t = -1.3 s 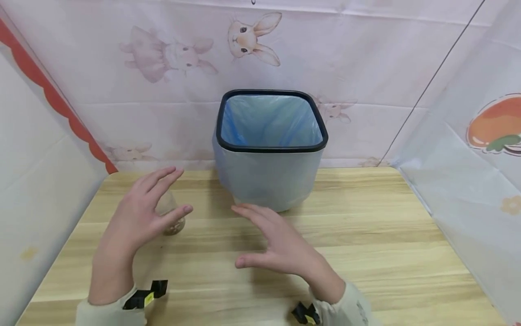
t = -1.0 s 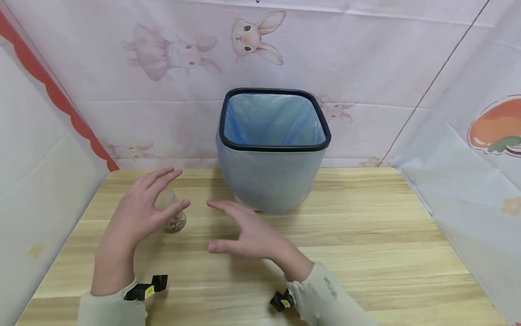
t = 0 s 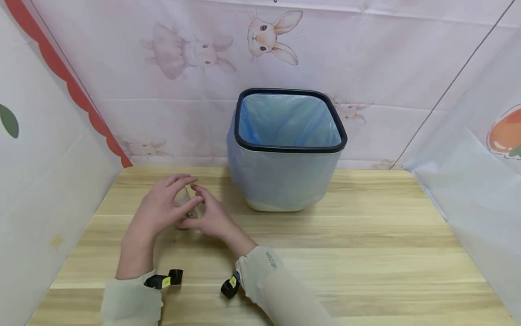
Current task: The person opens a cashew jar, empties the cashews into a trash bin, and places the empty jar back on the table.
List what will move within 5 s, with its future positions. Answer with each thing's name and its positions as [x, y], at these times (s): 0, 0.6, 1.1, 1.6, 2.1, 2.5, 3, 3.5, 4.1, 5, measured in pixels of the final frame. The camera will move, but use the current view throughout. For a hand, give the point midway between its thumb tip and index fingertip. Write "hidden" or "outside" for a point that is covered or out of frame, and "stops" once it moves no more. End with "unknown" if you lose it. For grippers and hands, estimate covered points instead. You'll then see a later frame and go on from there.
clear plastic cashew jar: [190, 206] [191, 206] [206, 212] [233, 223] [256, 230] [261, 232] [279, 229] [288, 228] [286, 233] [282, 231]
clear plastic jar lid: [183, 195] [182, 196] [196, 200] [218, 212] [238, 226] [244, 227] [264, 217] [268, 222] [271, 227] [271, 221]
left hand: [195, 190] [195, 191] [208, 197] [233, 211] [252, 226] [258, 226] [278, 218] [284, 221] [285, 226] [277, 215]
right hand: [181, 201] [174, 210] [187, 211] [214, 219] [239, 235] [245, 236] [262, 230] [272, 225] [267, 233] [262, 230]

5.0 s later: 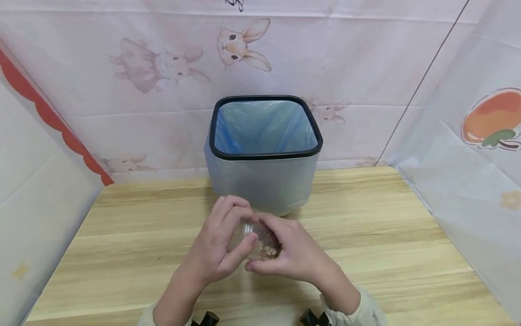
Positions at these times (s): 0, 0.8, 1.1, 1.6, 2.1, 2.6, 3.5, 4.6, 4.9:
clear plastic jar lid: [243, 234] [242, 228] [242, 226] [242, 222] [241, 226] [240, 243] [234, 229] [235, 242] [235, 236]
left hand: [252, 226] [249, 220] [247, 218] [242, 215] [255, 221] [253, 236] [244, 217] [251, 234] [249, 228]
right hand: [241, 241] [241, 236] [240, 235] [241, 233] [239, 235] [241, 251] [240, 234] [238, 245] [237, 243]

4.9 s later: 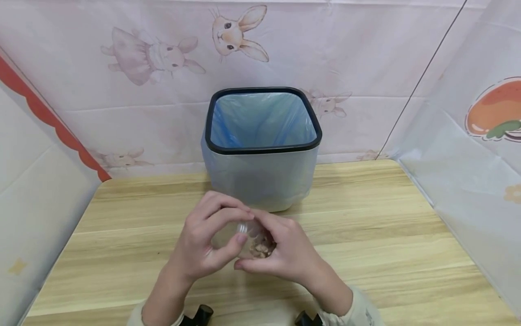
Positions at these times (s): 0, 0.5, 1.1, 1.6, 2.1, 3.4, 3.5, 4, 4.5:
left hand: [245, 224] [242, 218] [241, 213] [249, 220] [250, 232] [245, 213] [245, 212] [247, 229] [247, 238]
right hand: [234, 239] [233, 235] [233, 232] [236, 236] [234, 244] [236, 229] [236, 229] [236, 240] [236, 253]

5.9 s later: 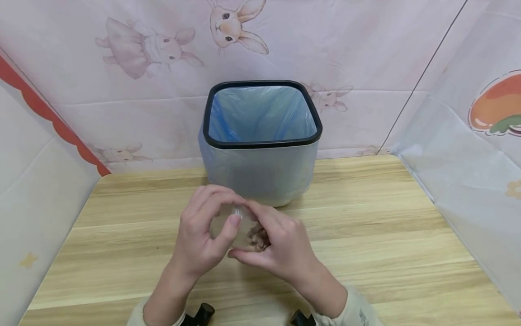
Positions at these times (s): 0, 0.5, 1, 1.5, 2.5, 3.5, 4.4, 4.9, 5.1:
clear plastic cashew jar: [250, 232] [251, 230] [252, 239] [251, 235] [252, 238] [251, 231] [253, 245] [252, 239] [252, 236]
clear plastic jar lid: [225, 221] [225, 221] [224, 232] [224, 227] [226, 233] [228, 224] [225, 241] [225, 233] [226, 229]
left hand: [237, 207] [241, 209] [241, 223] [240, 216] [247, 228] [246, 215] [245, 235] [244, 227] [243, 221]
right hand: [233, 228] [233, 228] [229, 240] [229, 234] [231, 238] [232, 228] [233, 246] [231, 240] [231, 237]

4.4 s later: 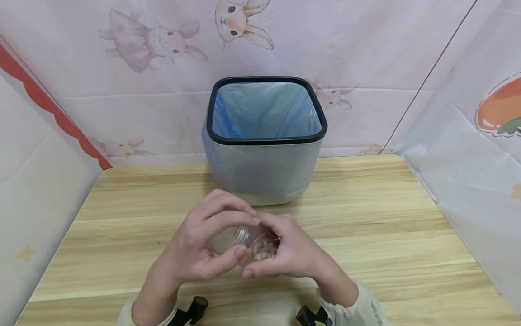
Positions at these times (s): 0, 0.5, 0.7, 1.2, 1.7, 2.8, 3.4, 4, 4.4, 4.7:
clear plastic cashew jar: [256, 244] [256, 237] [255, 234] [255, 229] [256, 243] [255, 230] [250, 224] stops
clear plastic jar lid: [229, 239] [229, 231] [230, 227] [229, 219] [229, 238] [230, 222] [208, 205] [201, 195] [185, 193] [185, 191]
left hand: [250, 233] [248, 225] [247, 219] [246, 209] [249, 234] [246, 213] [221, 193] [207, 189] [189, 195] [190, 197]
right hand: [236, 244] [234, 238] [234, 235] [237, 227] [239, 246] [236, 230] [240, 225] stops

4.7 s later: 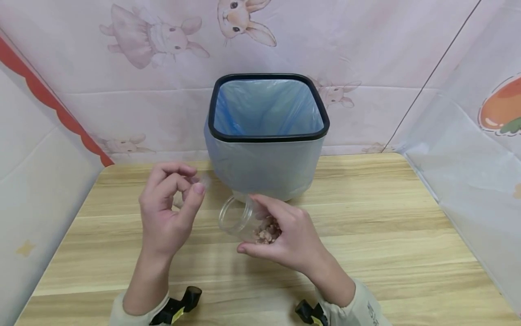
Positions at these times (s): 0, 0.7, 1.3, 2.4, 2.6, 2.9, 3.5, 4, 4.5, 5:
clear plastic jar lid: [186, 189] [194, 189] [205, 193] [206, 196] [205, 196] [203, 198] [203, 200] [203, 203] [203, 206] [203, 209]
left hand: [191, 195] [196, 186] [217, 185] [216, 194] [214, 194] [211, 195] [209, 198] [208, 201] [209, 206] [209, 211]

